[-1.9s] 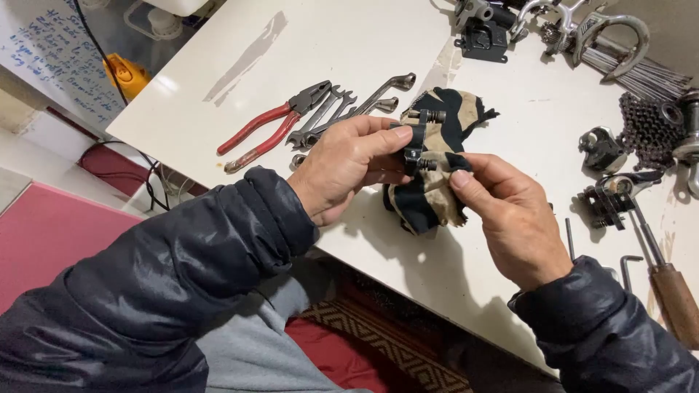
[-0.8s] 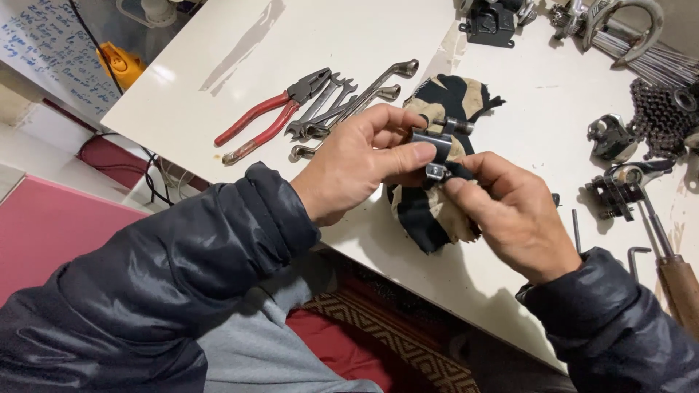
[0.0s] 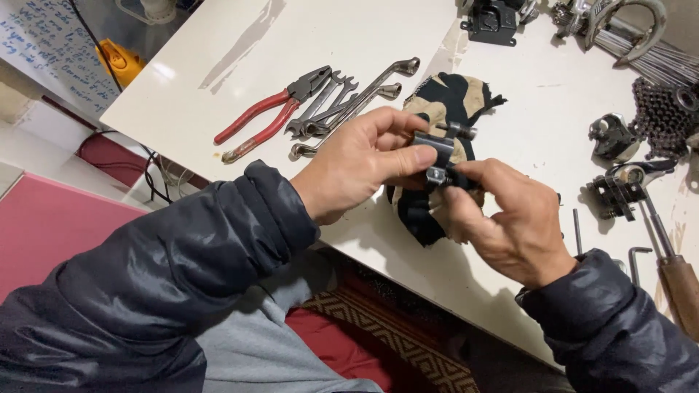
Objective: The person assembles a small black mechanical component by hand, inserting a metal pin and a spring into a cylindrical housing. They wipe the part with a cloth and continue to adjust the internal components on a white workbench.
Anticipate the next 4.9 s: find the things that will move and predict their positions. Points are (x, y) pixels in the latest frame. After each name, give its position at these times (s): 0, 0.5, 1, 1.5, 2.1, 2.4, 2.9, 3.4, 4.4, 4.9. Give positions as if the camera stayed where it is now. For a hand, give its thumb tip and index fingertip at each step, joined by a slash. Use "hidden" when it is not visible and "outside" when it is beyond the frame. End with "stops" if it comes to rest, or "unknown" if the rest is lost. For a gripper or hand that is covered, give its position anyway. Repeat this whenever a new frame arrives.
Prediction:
black cylindrical mechanical component: (436, 152) (433, 154) (437, 147) (441, 154) (435, 164) (437, 156) (434, 159) (424, 149) (427, 165) (419, 180)
black and beige cloth: (431, 191) (443, 129) (449, 142) (436, 194) (443, 147) (443, 174) (445, 142) (473, 150) (461, 151) (447, 146)
left hand: (429, 158)/(430, 135) (426, 145)/(426, 146) (425, 136)/(424, 137) (434, 165)/(435, 135) (441, 143)/(424, 141) (440, 183)/(444, 137) (443, 184)/(436, 144) (434, 170)/(424, 135) (438, 190)/(432, 152) (432, 203)/(424, 159)
right hand: (450, 191)/(450, 180) (448, 187)/(452, 181) (449, 186)/(445, 155) (450, 191)/(433, 180) (464, 184)/(450, 164) (472, 178)/(458, 165) (465, 178)/(454, 161) (545, 145)/(540, 130) (498, 186)/(498, 165) (454, 231)/(462, 203)

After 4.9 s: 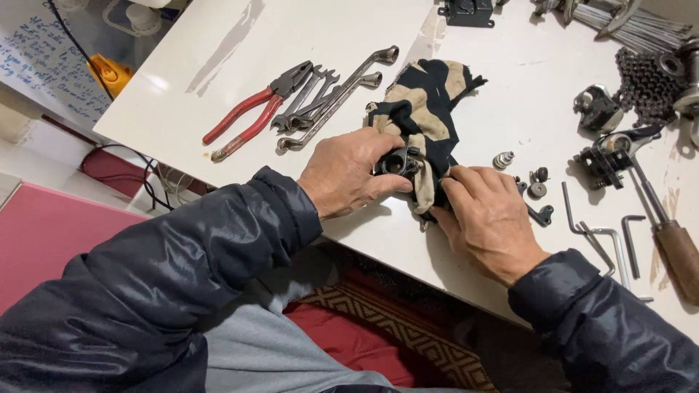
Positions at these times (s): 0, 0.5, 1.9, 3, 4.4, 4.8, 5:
black cylindrical mechanical component: (398, 163) (398, 166) (396, 168) (401, 149) (418, 135) (440, 142) (430, 149)
black and beige cloth: (426, 129) (426, 127) (421, 127) (425, 123) (461, 128) (470, 127) (458, 135)
left hand: (412, 185)/(402, 142) (410, 188)/(405, 147) (395, 186)/(406, 147) (409, 172)/(400, 134) (429, 148)/(432, 140) (453, 156)/(441, 139) (444, 164)/(433, 136)
right hand: (439, 212)/(445, 184) (437, 209)/(445, 182) (434, 207)/(441, 178) (444, 198)/(443, 184) (474, 170)/(468, 142) (470, 176)/(465, 145) (465, 166)/(463, 148)

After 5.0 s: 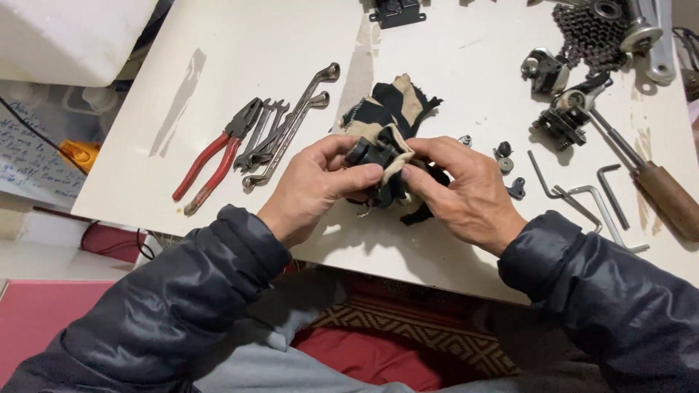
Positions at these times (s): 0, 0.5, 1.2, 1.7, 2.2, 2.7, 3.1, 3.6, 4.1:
black and beige cloth: (391, 136) (394, 169) (378, 173) (380, 184) (377, 181) (364, 189) (352, 204) (343, 204) (347, 191)
left hand: (382, 168)/(371, 141) (386, 182)/(378, 143) (383, 179)/(379, 145) (380, 181)/(378, 137) (375, 168)/(367, 124) (379, 186)/(378, 144) (381, 183)/(380, 159) (374, 187)/(380, 146) (369, 182)/(368, 133)
right hand: (405, 164)/(400, 147) (412, 172)/(397, 174) (400, 173)/(411, 172) (406, 178)/(402, 179) (425, 139)/(412, 147) (411, 164)/(420, 165) (409, 184)/(414, 180) (410, 181)/(416, 180) (433, 136)/(431, 141)

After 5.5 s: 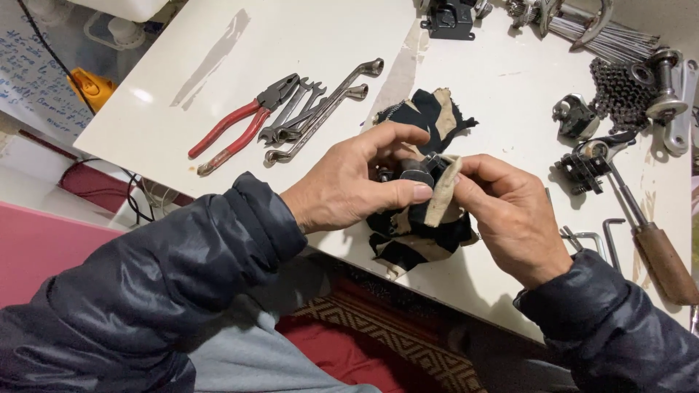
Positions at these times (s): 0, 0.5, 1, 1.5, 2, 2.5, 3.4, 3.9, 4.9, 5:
black and beige cloth: (426, 202) (423, 185) stops
left hand: (425, 191)/(431, 142) (423, 189)/(430, 132) (425, 205)/(442, 154) (427, 204)/(438, 165) stops
right hand: (448, 177)/(439, 184) (460, 169)/(453, 140) (442, 182)/(452, 174) (447, 186)/(450, 177) (444, 186)/(448, 178) (441, 188)/(444, 176) (442, 186)/(436, 164) (447, 187)/(435, 173) (441, 192)/(446, 182) (437, 193)/(441, 177)

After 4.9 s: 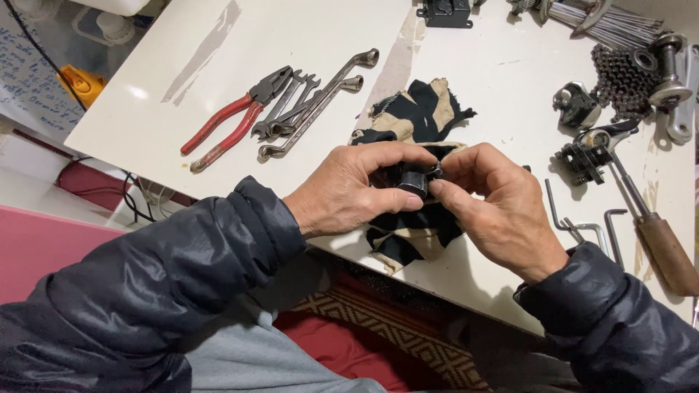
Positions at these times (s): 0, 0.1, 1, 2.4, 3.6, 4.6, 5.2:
right hand: (438, 185)/(443, 175) (434, 187)/(438, 171) (443, 182)/(433, 174) (434, 186)/(434, 167) (443, 183)/(430, 175) (437, 184)/(427, 165) (435, 186)/(440, 174)

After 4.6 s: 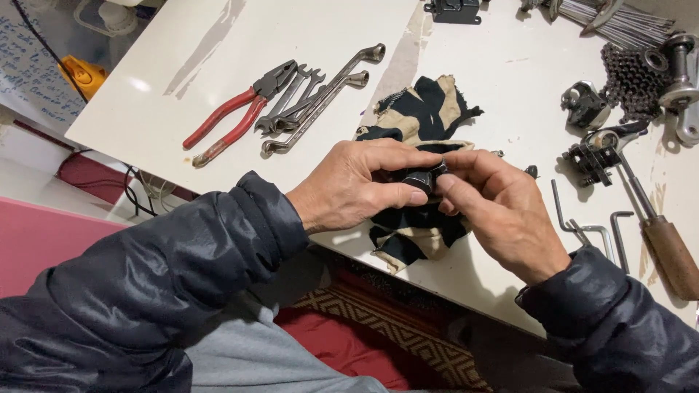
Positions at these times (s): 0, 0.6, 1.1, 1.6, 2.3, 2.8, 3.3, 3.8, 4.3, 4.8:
right hand: (444, 182)/(433, 162) (442, 184)/(447, 172) (446, 182)/(435, 163) (447, 181)/(439, 171) (447, 180)/(438, 173) (440, 186)/(445, 174) (451, 180)/(437, 168) (442, 184)/(442, 175) (442, 188)/(444, 171) (451, 180)/(437, 174)

